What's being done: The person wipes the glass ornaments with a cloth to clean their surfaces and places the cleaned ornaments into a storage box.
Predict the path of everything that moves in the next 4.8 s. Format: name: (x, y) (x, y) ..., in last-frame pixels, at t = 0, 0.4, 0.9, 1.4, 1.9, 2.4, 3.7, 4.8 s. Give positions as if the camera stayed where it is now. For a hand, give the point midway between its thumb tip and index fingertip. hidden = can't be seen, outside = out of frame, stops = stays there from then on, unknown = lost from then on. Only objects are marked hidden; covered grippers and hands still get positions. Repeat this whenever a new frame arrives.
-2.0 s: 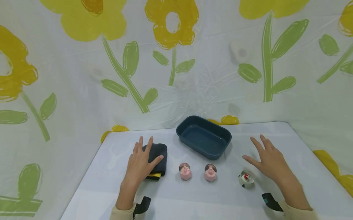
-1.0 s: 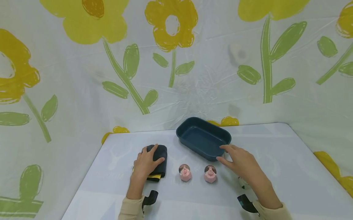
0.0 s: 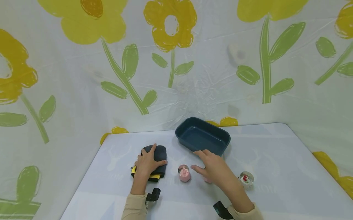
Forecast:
dark gray and yellow cloth: (151, 163) (151, 162) (152, 162) (153, 162) (154, 161) (155, 159) (164, 148) (177, 144)
glass globe ornament with pink base: (184, 173) (184, 173) (183, 173) (183, 173) (184, 171) (185, 163) (208, 137) (197, 135)
left hand: (160, 153) (160, 153) (162, 153) (164, 152) (163, 152) (163, 150) (167, 134) (178, 130)
right hand: (192, 162) (182, 166) (178, 175) (179, 174) (179, 170) (182, 162) (207, 140) (199, 137)

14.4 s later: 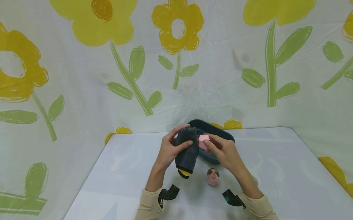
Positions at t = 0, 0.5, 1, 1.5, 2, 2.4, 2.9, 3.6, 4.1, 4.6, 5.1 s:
glass globe ornament with pink base: (200, 142) (201, 141) (199, 142) (200, 145) (201, 143) (201, 143) (201, 143) (206, 139) (207, 139) stops
right hand: (203, 140) (204, 139) (202, 141) (202, 148) (204, 145) (205, 140) (201, 143) (207, 136) (206, 137) (208, 135) (206, 138)

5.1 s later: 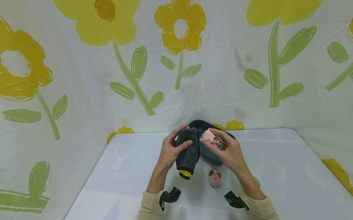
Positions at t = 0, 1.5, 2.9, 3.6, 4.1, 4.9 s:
glass globe ornament with pink base: (212, 140) (204, 142) (202, 144) (203, 145) (203, 145) (200, 142)
right hand: (208, 138) (205, 142) (202, 146) (203, 145) (203, 145) (200, 145)

